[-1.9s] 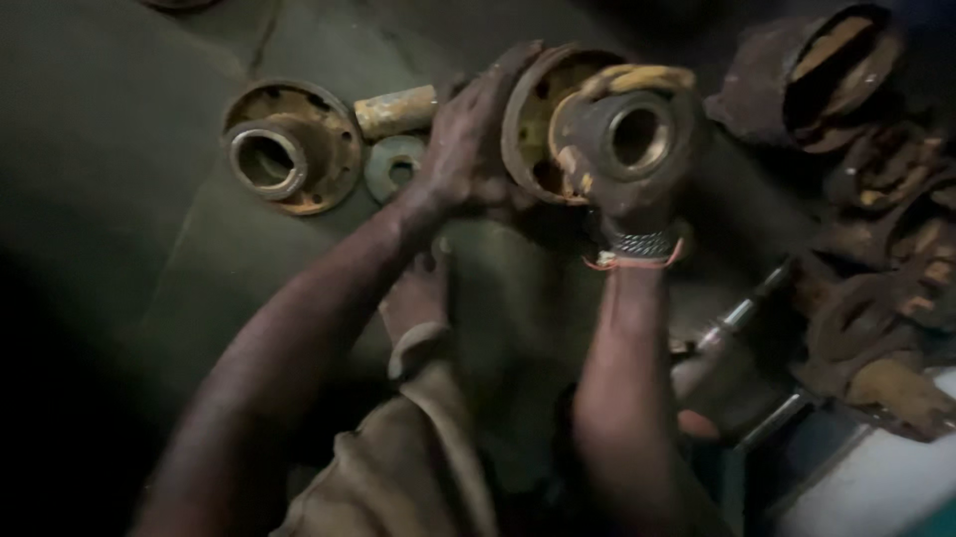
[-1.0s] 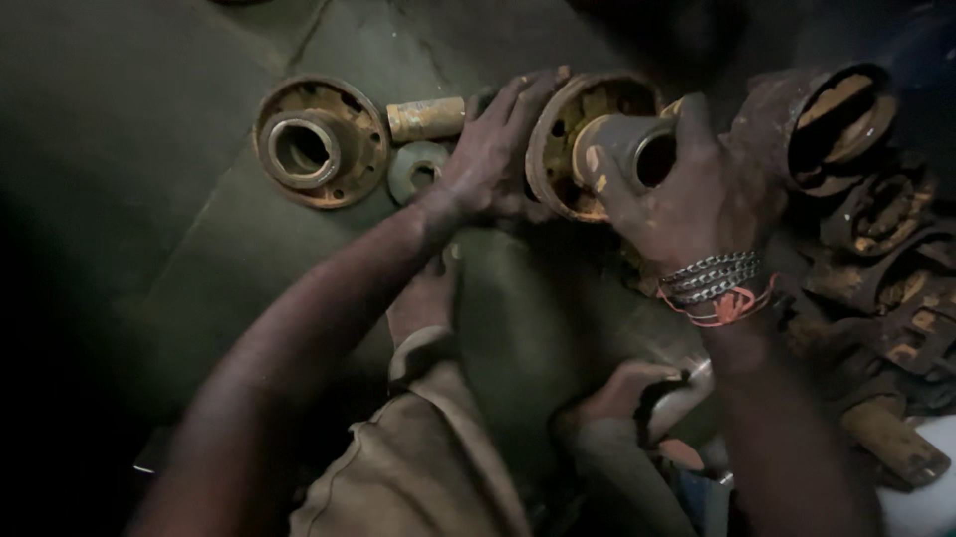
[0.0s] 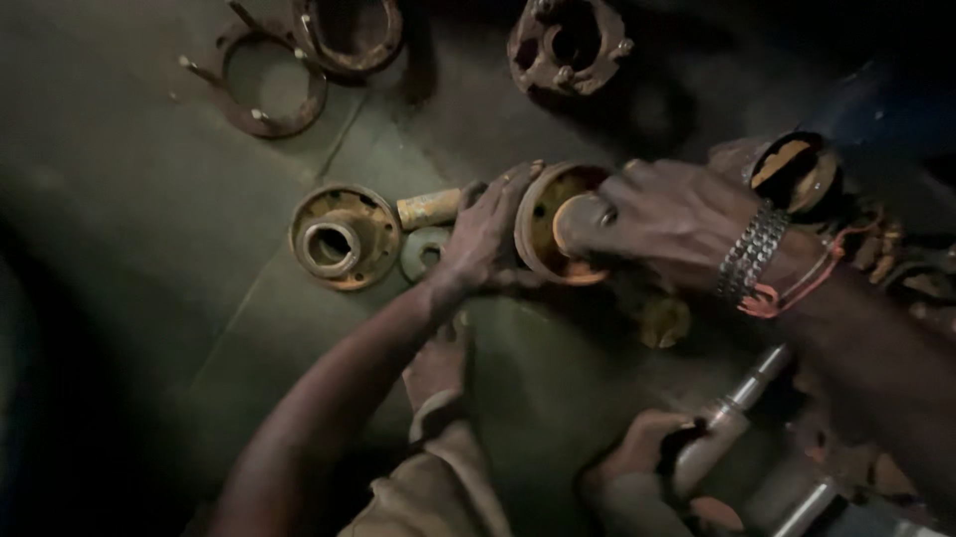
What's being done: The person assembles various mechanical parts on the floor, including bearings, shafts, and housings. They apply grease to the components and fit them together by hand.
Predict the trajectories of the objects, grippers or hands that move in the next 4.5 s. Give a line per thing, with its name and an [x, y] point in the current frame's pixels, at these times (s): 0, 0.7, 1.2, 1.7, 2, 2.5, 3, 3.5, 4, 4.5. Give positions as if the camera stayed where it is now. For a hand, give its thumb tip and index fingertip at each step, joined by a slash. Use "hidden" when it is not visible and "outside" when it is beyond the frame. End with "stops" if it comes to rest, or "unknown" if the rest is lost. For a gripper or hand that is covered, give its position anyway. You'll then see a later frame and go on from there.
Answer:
left hand: [548, 281]/[533, 161] [591, 254]/[593, 177] [558, 299]/[529, 172] [554, 278]/[533, 164] [557, 278]/[533, 164] [563, 283]/[532, 164] [558, 283]/[532, 166] [558, 284]/[530, 165] [557, 279]/[531, 169] [547, 276]/[529, 169]
right hand: [624, 227]/[587, 217] [593, 274]/[600, 199] [565, 253]/[628, 187] [635, 227]/[578, 228] [599, 279]/[615, 188] [651, 230]/[578, 240] [625, 234]/[568, 237] [586, 254]/[613, 202] [578, 266]/[603, 196] [604, 293]/[589, 265]

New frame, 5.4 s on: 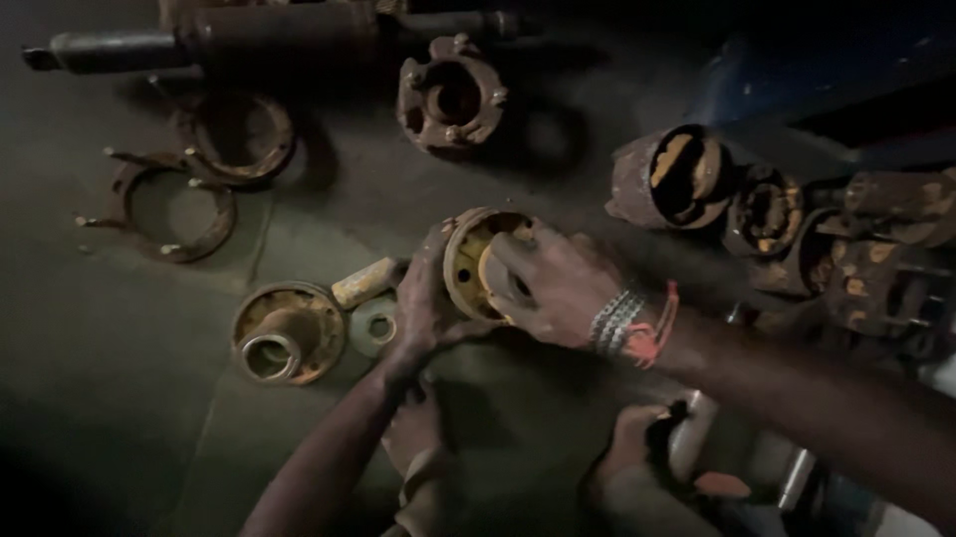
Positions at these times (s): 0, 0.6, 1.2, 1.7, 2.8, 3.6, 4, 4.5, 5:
flanged bearing housing with narrow tube: [497, 265] [506, 265] [505, 264] [503, 261] [508, 261] [533, 389] [520, 386] stops
segmented rusty thrust bearing: [605, 330] [605, 330] [605, 330] [605, 330] [605, 330] [605, 330] [609, 325] [591, 271] [491, 212]
left hand: [488, 317]/[444, 229] [493, 321]/[449, 227] [497, 320]/[449, 228] [499, 318]/[446, 227] [496, 315]/[445, 227] [476, 296]/[445, 198] [429, 271]/[399, 223] [420, 323]/[403, 260] [408, 308]/[397, 258]
right hand: [502, 303]/[503, 245] [517, 299]/[536, 219] [540, 322]/[523, 287] [562, 299]/[521, 301] [532, 306]/[511, 240] [564, 439]/[535, 399] [579, 373]/[586, 328] [561, 305]/[595, 233] [560, 345]/[567, 293]

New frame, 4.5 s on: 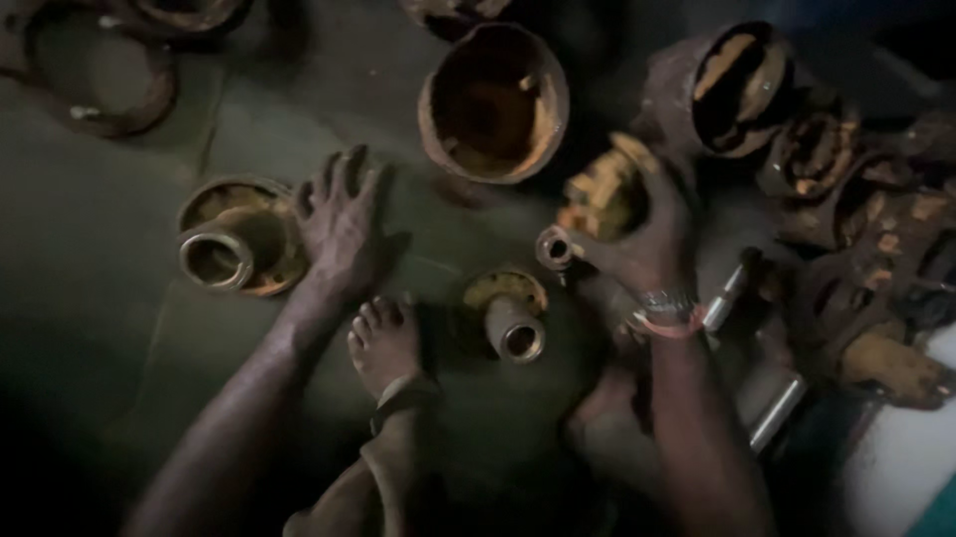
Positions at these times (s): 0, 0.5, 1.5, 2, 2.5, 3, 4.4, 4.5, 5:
segmented rusty thrust bearing: [605, 191] [494, 107] [494, 107] [494, 107] [494, 107] [494, 107] hidden hidden hidden
small metal ring collar: [556, 248] [557, 247] [484, 145] [484, 145] [484, 145] [484, 145] [484, 145] [484, 145] hidden
small metal nut: hidden hidden hidden [604, 234] [575, 156] [514, 98] hidden hidden hidden
small rusty shaft key: hidden hidden [561, 263] [561, 263] [561, 263] [564, 262] [487, 87] [487, 87] hidden
left hand: [401, 238]/[385, 163] [389, 220]/[378, 160] [381, 211]/[362, 153] [382, 209]/[363, 152] [383, 207]/[362, 151] [382, 204]/[362, 150] [390, 255]/[396, 205] [415, 274]/[415, 213] [413, 199]/[400, 151]
right hand: [563, 230]/[615, 146] [553, 277]/[569, 220] [570, 230]/[580, 206] [578, 232]/[593, 220] [551, 162]/[557, 150] [556, 279]/[577, 263] [528, 181]/[565, 132] [492, 222]/[508, 173] [519, 136]/[543, 103]

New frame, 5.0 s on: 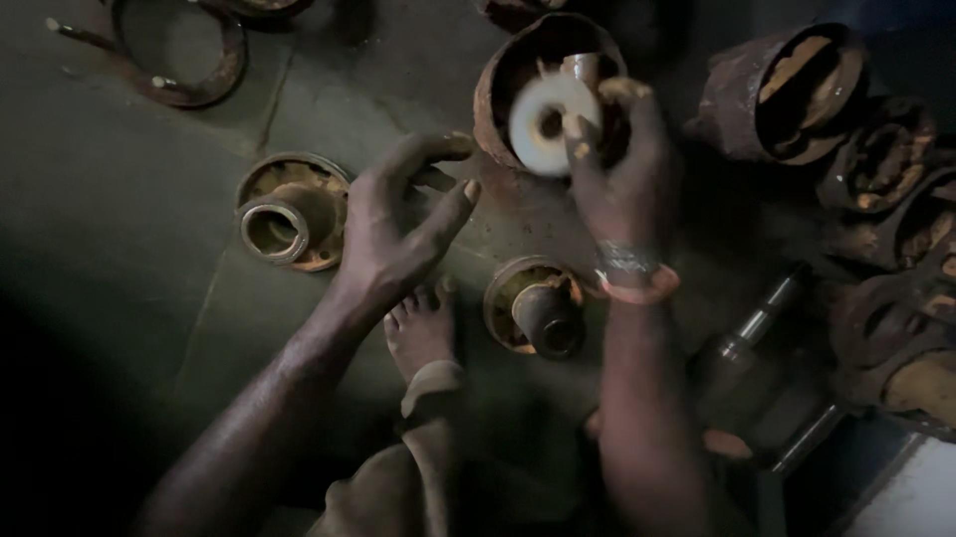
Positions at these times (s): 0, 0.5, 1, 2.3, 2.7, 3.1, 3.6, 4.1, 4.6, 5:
flat grey thrust disc: [554, 124] [570, 70] stops
left hand: [470, 186]/[460, 138] [466, 190]/[461, 145] [461, 213]/[455, 161] [442, 311]/[439, 280] [451, 314]/[448, 291] [453, 311]/[446, 291] [449, 311]/[443, 287] stops
right hand: [576, 130]/[603, 97] [603, 83]/[633, 34] [579, 136]/[617, 79] outside outside outside outside outside outside outside

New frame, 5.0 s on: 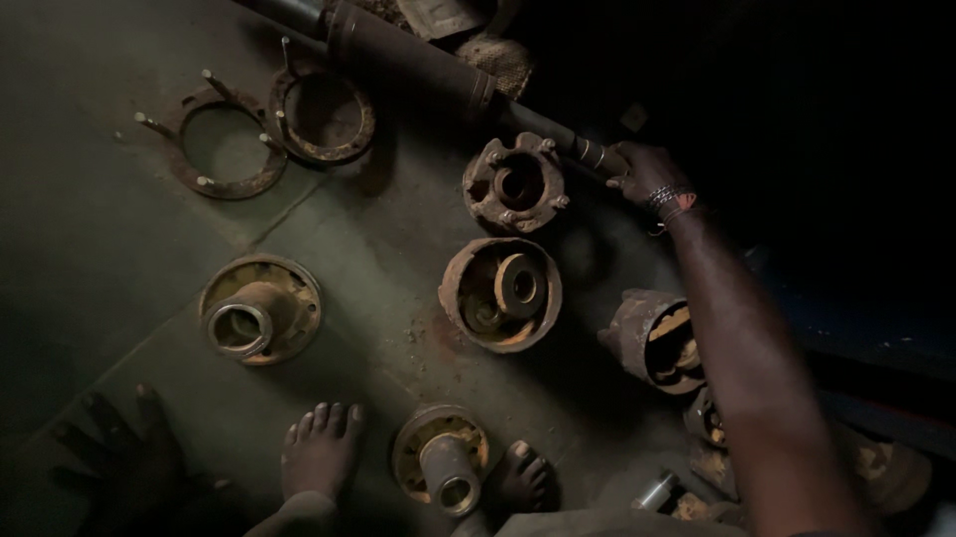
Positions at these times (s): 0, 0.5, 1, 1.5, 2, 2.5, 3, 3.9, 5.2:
rusty grooved shaft sleeve: [602, 158] [602, 159] [603, 159] [602, 157] [607, 164] [610, 167] [604, 167] [605, 167] [479, 298]
left hand: [351, 431]/[351, 406] [347, 436]/[354, 406] [350, 436]/[355, 405] [351, 430]/[349, 404] [351, 413]/[334, 395] [340, 424]/[333, 398] [342, 426]/[335, 404] [344, 424]/[335, 404] [339, 429]/[328, 394]
right hand: [603, 183]/[608, 145] [603, 183]/[605, 146] [603, 183]/[606, 144] [599, 182]/[605, 141] [627, 144]/[620, 153] [634, 142]/[615, 154] [636, 142]/[611, 166] [643, 144]/[631, 167] [519, 283]/[473, 267]

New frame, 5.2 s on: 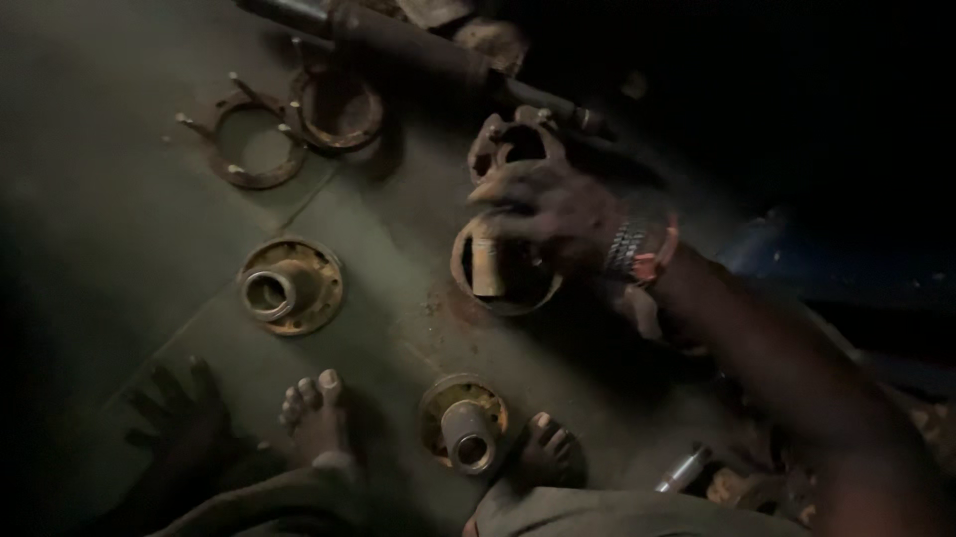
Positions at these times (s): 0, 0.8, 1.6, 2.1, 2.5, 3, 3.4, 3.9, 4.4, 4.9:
flanged bearing housing with narrow tube: [465, 425] [465, 425] [465, 425] [471, 428] [466, 426] [459, 421] [551, 213] [556, 97] stops
flanged bearing housing with wide tube: [287, 288] [298, 291] [296, 294] [289, 286] [288, 285] [288, 286] [292, 283] [287, 282] [274, 261] outside
rusty bowl-shaped housing: [506, 264] [482, 268] [419, 125] stops
rusty grooved shaft sleeve: [487, 264] [414, 147] stops
left hand: [372, 407]/[360, 375] [318, 329]/[277, 277] [320, 325]/[284, 272] [327, 300]/[278, 264] [321, 300]/[270, 264] [321, 305]/[270, 266] [325, 305]/[272, 262] [317, 315]/[276, 268] [301, 281]/[271, 232] [470, 9]/outside
right hand: [523, 246]/[475, 229] [521, 321]/[534, 234] [515, 154]/[484, 121] [497, 470]/[461, 433] [496, 463]/[459, 431] [477, 465]/[454, 414] [546, 246]/[572, 186] [549, 92]/[599, 26] [519, 128]/[606, 107] [517, 111]/[600, 90]

